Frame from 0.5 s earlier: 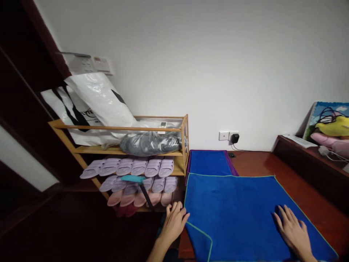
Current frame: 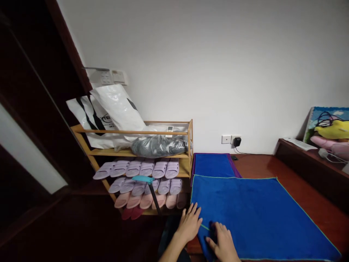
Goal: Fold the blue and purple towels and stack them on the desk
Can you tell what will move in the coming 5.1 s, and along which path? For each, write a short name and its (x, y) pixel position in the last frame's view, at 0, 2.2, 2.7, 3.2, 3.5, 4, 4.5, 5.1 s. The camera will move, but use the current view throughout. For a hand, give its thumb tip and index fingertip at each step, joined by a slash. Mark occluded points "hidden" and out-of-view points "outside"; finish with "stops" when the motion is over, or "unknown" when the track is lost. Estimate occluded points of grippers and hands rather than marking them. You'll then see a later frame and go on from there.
blue towel with green trim: (251, 217) (248, 206) (254, 219) (263, 217) (243, 219) (229, 223) (240, 257) (225, 219)
left hand: (202, 220)/(202, 208) (238, 179)/(237, 177) (234, 164)/(232, 168) (206, 161)/(205, 160) (183, 171)/(184, 167) (162, 190)/(161, 186) (154, 213)/(156, 209) (192, 181)/(192, 184)

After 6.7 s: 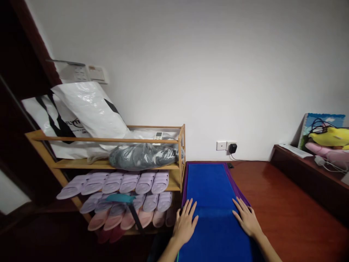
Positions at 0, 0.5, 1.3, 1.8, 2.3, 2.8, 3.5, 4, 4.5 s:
blue towel with green trim: (217, 237) (221, 258) outside outside (239, 253) (230, 227) (216, 213) (215, 216) (219, 219)
stack of folded blue and purple towels: (210, 188) (215, 206) (213, 180) stops
left hand: (195, 214)/(197, 200) (188, 254)/(193, 232) (174, 253)/(169, 251) (169, 223)/(167, 219) (154, 218)/(157, 209) (181, 176)/(179, 179) (197, 183)/(196, 176) (197, 191)/(196, 182) (203, 225)/(204, 209)
right hand: (234, 211)/(233, 198) (255, 256)/(250, 234) outside/(296, 261) (327, 250)/(318, 232) (338, 232)/(330, 220) (274, 183)/(273, 183) (233, 185)/(235, 179) (232, 193)/(235, 185) (228, 228)/(229, 210)

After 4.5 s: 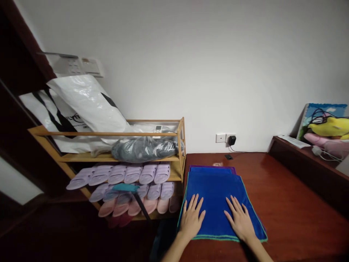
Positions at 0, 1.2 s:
blue towel with green trim: (218, 206) (224, 245)
stack of folded blue and purple towels: (213, 170) (229, 189)
left hand: (203, 211)/(204, 197) (195, 249)/(206, 229)
right hand: (227, 214)/(227, 199) outside/(248, 259)

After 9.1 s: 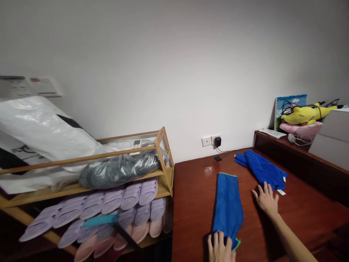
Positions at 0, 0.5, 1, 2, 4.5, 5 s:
blue towel with green trim: (228, 207) (229, 229) (207, 233) (217, 231) (229, 220) (235, 226)
left hand: (231, 247)/(229, 240) (216, 241)/(220, 245) outside/(194, 261) (199, 254)/(197, 241) (193, 239)/(192, 221) (189, 227)/(189, 215)
right hand: (255, 191)/(259, 187) (222, 188)/(221, 192) (203, 235)/(200, 221) (221, 233)/(222, 215) (243, 216)/(238, 201) (265, 214)/(263, 201)

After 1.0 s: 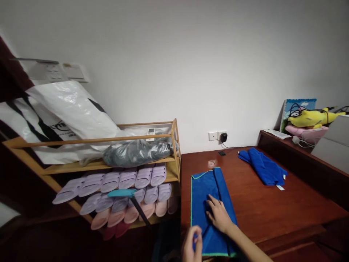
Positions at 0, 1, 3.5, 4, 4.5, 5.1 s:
blue towel with green trim: (212, 210) (219, 211) (230, 204) (235, 209) (237, 210) (231, 200)
left hand: (199, 232)/(201, 228) (203, 226)/(201, 217) (198, 216)/(198, 201) (195, 205)/(195, 196) (195, 198)/(194, 186) (196, 186)/(192, 178)
right hand: (208, 212)/(205, 201) (223, 213)/(224, 199) (242, 202)/(240, 189) (262, 203)/(261, 192) (262, 199)/(262, 194) (253, 181)/(256, 174)

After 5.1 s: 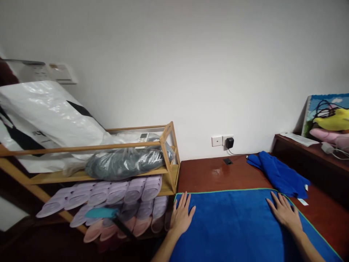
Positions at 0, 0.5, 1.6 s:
blue towel with green trim: (240, 228) (239, 220) (246, 237)
left hand: (194, 206)/(190, 194) (195, 201)/(191, 189) (193, 226)/(191, 209)
right hand: (269, 201)/(273, 192) (272, 190)/(277, 185) outside/(312, 241)

